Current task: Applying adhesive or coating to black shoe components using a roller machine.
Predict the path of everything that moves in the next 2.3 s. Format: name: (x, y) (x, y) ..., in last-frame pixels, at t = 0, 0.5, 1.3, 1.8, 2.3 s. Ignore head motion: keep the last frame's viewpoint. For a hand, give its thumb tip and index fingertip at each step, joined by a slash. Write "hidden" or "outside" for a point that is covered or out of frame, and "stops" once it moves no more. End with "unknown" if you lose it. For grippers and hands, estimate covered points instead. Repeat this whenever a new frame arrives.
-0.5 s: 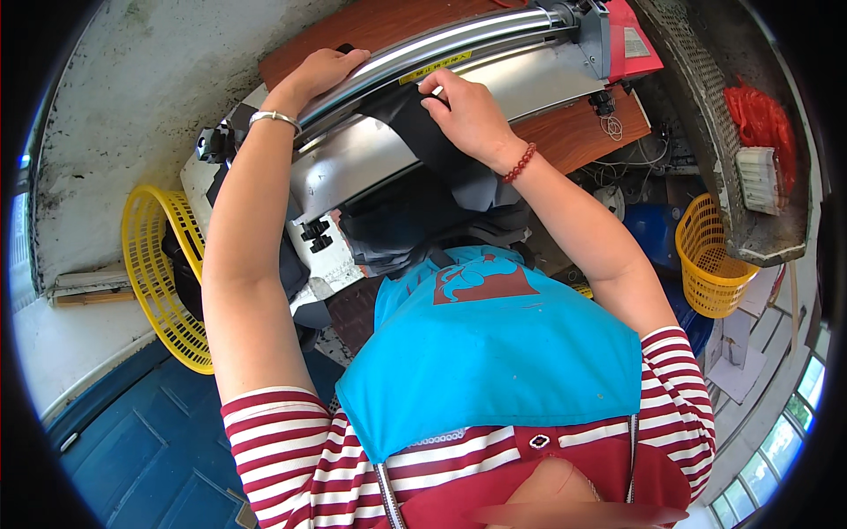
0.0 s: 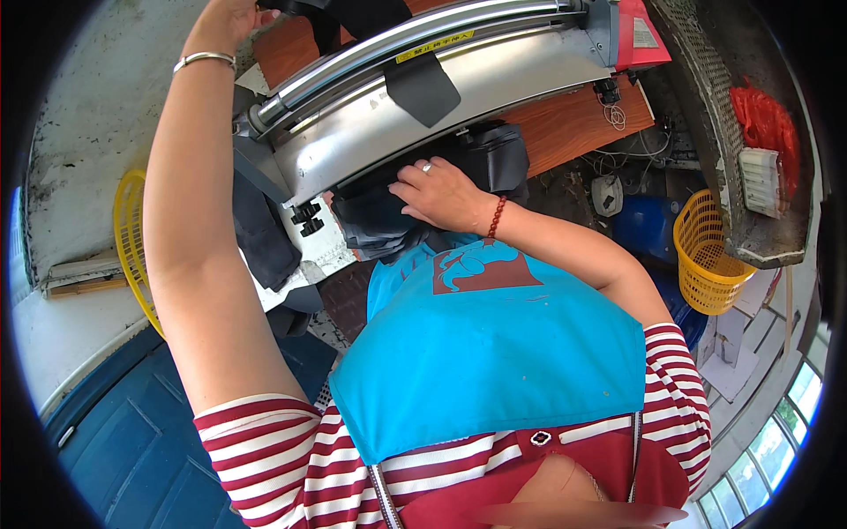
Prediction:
black shoe upper piece: (384, 33) (289, 15) hidden hidden hidden
black shoe upper piece: hidden (389, 206) (412, 70) (340, 11) hidden
black shoe upper piece: hidden hidden hidden (391, 194) (416, 128)
left hand: outside outside (322, 14)/(323, 17) outside (341, 43)/(341, 52)
right hand: (408, 204)/(401, 192) (415, 189)/(415, 179) (426, 165)/(427, 158) (406, 212)/(407, 201) (422, 106)/(424, 92)

